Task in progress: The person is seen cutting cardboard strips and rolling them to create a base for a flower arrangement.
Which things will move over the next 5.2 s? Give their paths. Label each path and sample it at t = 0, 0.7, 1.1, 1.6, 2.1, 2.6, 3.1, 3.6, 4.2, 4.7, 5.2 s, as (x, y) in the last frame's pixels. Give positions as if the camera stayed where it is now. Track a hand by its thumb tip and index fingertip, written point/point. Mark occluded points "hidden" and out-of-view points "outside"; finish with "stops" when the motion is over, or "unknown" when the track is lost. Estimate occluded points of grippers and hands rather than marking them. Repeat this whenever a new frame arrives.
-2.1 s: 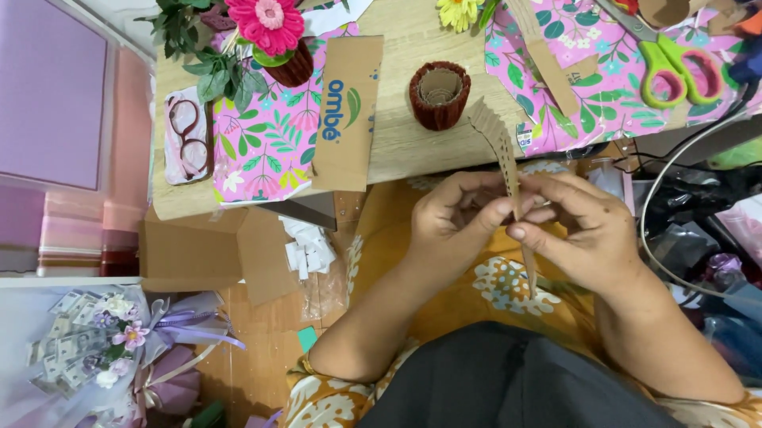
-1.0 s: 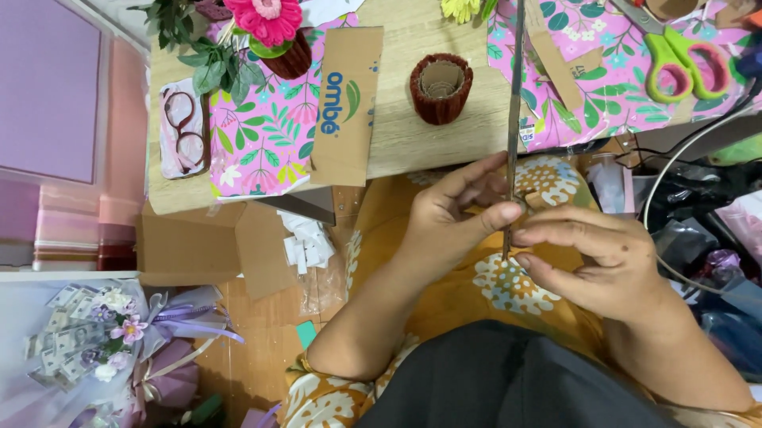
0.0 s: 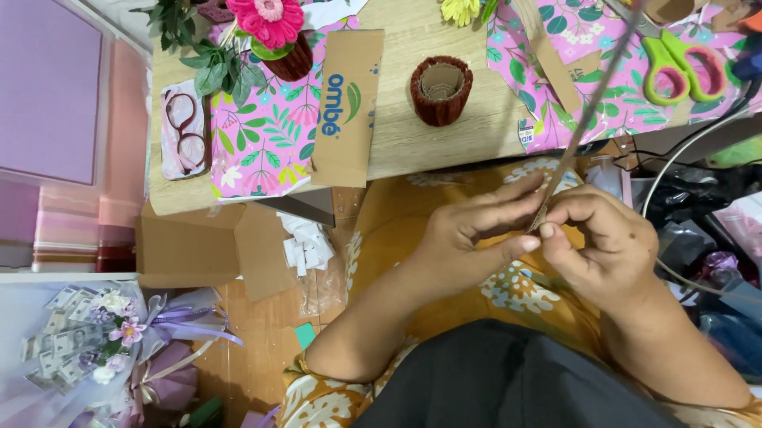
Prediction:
cardboard strip with blue print: (586, 121) (580, 123) (534, 152) (536, 222) (516, 199) (415, 160) (444, 222) (521, 208) (503, 222) (527, 201) (545, 201)
left hand: (529, 250)/(539, 206) (523, 230)/(518, 223) (539, 249)/(527, 236) (518, 253)/(512, 269) (400, 178)/(413, 211) (285, 180)/(301, 177) (314, 232)/(322, 254) (498, 284)/(518, 199) (513, 236)/(526, 189) (513, 239)/(522, 186) (537, 259)/(538, 189)
right hand: (546, 228)/(551, 223) (533, 242)/(542, 231) (538, 244)/(543, 246) (564, 264)/(559, 273) (720, 191)/(708, 212) (589, 241)/(626, 240) (554, 204)/(560, 188) (550, 199)/(575, 178) (542, 207)/(557, 192) (547, 201)/(545, 190) (555, 196)/(576, 200)

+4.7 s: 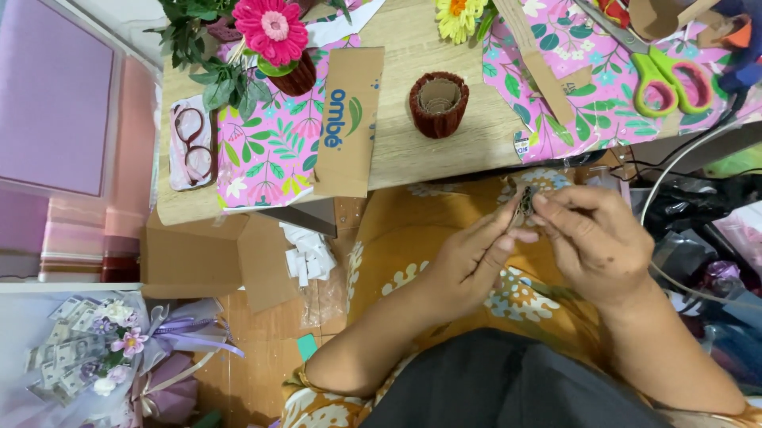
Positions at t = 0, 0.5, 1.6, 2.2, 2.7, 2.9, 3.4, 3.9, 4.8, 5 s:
cardboard strip with blue print: (524, 208) (542, 208) (512, 225) (518, 220) (511, 233) (541, 216) (504, 219) (513, 227) (481, 151) (462, 105)
left hand: (511, 245)/(519, 193) (534, 264)/(535, 197) (510, 244)/(512, 182) (514, 241)/(511, 183) (504, 239)/(486, 168) (519, 254)/(522, 193) (497, 233)/(487, 174) (501, 236)/(469, 167) (470, 191)/(456, 136) (442, 153)/(436, 107)
right hand: (544, 208)/(542, 198) (552, 204)/(572, 207) (538, 233)/(531, 219) (529, 232)/(546, 217) (513, 240)/(514, 213) (534, 221)/(566, 201) (519, 229)/(534, 210) (513, 235)/(508, 192) (492, 157)/(507, 133) (470, 122)/(479, 92)

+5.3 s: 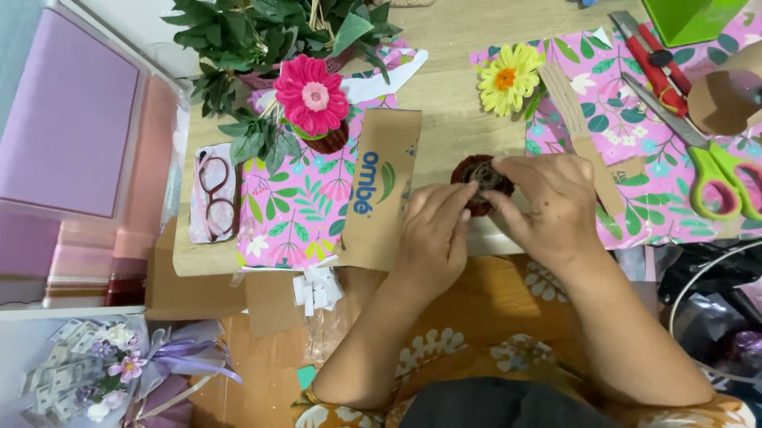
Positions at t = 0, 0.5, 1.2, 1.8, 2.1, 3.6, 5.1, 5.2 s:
cardboard strip with blue print: (485, 178) (478, 149) (482, 155) (490, 162) (491, 159) (507, 174) stops
plain brown cardboard strip: (583, 140) (583, 140) (583, 140) (583, 140) (583, 140) (583, 140) (696, 64) (666, 82)
small dark red ribbed pot: (479, 182) (479, 182) (479, 182) (479, 182) (479, 182) (502, 168) (526, 212) (526, 212)
left hand: (465, 208)/(476, 176) (469, 192)/(470, 173) (476, 195)/(477, 174) (491, 208)/(487, 179) (494, 210)/(489, 180) (521, 224)/(469, 158) (517, 209)/(457, 166) (506, 206)/(459, 169)
right hand: (487, 183)/(496, 162) (487, 188)/(489, 159) (492, 194)/(493, 168) (484, 228)/(500, 172) (472, 242)/(497, 161) (491, 255)/(525, 171) (690, 103)/(731, 59) (664, 129)/(699, 92)

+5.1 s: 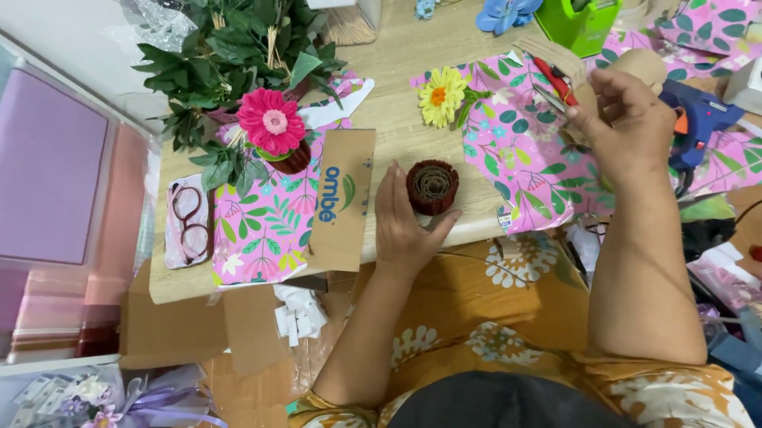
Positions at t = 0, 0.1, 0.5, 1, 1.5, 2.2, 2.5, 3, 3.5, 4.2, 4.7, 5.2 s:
plain brown cardboard strip: (575, 83) (554, 97) (505, 220) (485, 244) (467, 268) (475, 265) (479, 270) (517, 256) (518, 254) (486, 265) (468, 254) (411, 227)
left hand: (458, 207)/(400, 171) (448, 205)/(401, 173) (456, 222)/(454, 218) (444, 279)/(439, 264) (466, 258)/(472, 226) (466, 270)/(482, 241) (467, 277)/(481, 254) (486, 292)/(503, 264) (484, 289)/(504, 260) (480, 275)/(476, 267) (436, 245)/(445, 246) (304, 238)/(314, 224)
right hand: (575, 112)/(594, 77) (557, 131)/(574, 101) (493, 238)/(488, 213) (545, 220)/(567, 198) (481, 236)/(489, 240) (515, 223)/(539, 203) (529, 227)/(541, 188) (542, 257)/(542, 231) (539, 254)/(543, 244) (489, 264)/(490, 267) (518, 244)/(516, 247) (691, 177)/(664, 168)

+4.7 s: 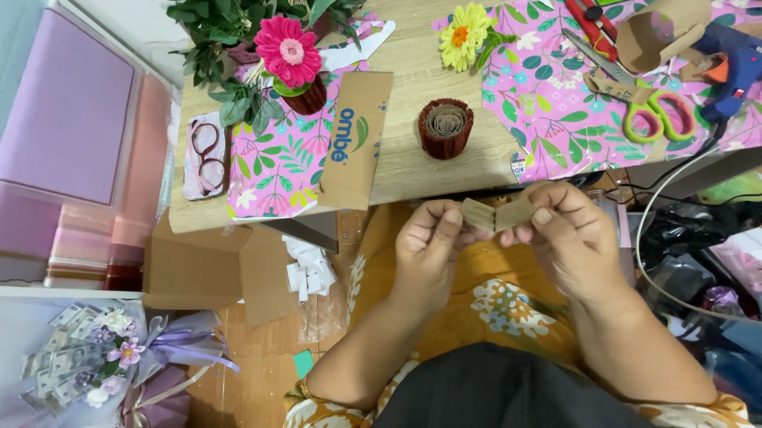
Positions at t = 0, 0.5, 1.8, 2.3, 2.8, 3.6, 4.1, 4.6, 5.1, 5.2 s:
plain brown cardboard strip: (486, 216) (428, 187) (456, 219) (485, 214) (514, 234) (513, 222) (515, 230) (512, 225) (487, 254) (490, 242)
left hand: (453, 209)/(462, 210) (319, 197)/(330, 183) (382, 192)/(368, 168) (439, 232)/(453, 204) (476, 234)/(494, 214) (498, 257)/(511, 222) (507, 257)/(518, 227) (500, 249)/(507, 222) (494, 243)/(500, 214) (493, 239)/(502, 216)
right hand: (542, 211)/(540, 215) (748, 143)/(716, 134) (527, 244)/(516, 210) (530, 242)/(525, 208) (543, 260)/(532, 201) (521, 230)/(524, 200) (524, 231)/(531, 222) (523, 230)/(524, 202) (514, 250)/(499, 235) (515, 244)/(509, 231)

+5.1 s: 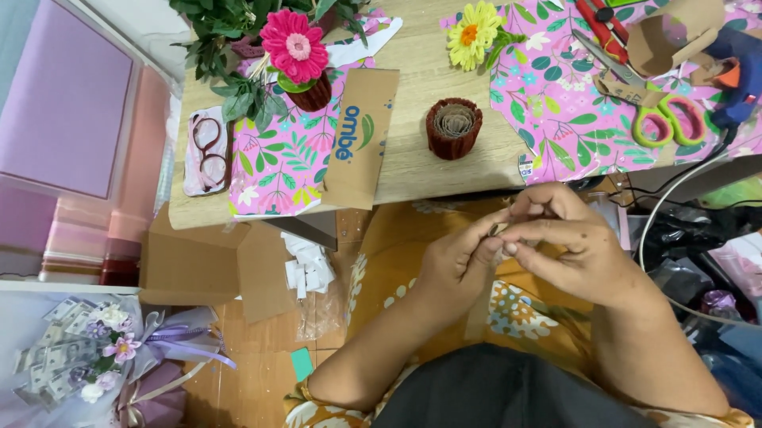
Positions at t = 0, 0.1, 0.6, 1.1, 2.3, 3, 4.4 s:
plain brown cardboard strip: (491, 256) (494, 244) (486, 268) (484, 269) (478, 286) (475, 249) (470, 241)
left hand: (498, 244)/(504, 216) (498, 240)/(506, 217) (499, 249)/(482, 227) (491, 240)/(486, 218) (515, 260)/(509, 264) (497, 261)/(485, 257) (494, 250)/(481, 247)
right hand: (517, 252)/(503, 237) (519, 245)/(513, 233) (512, 233)/(512, 227) (512, 238)/(517, 230) (510, 284)/(483, 241) (513, 259)/(487, 231) (500, 241)/(494, 218)

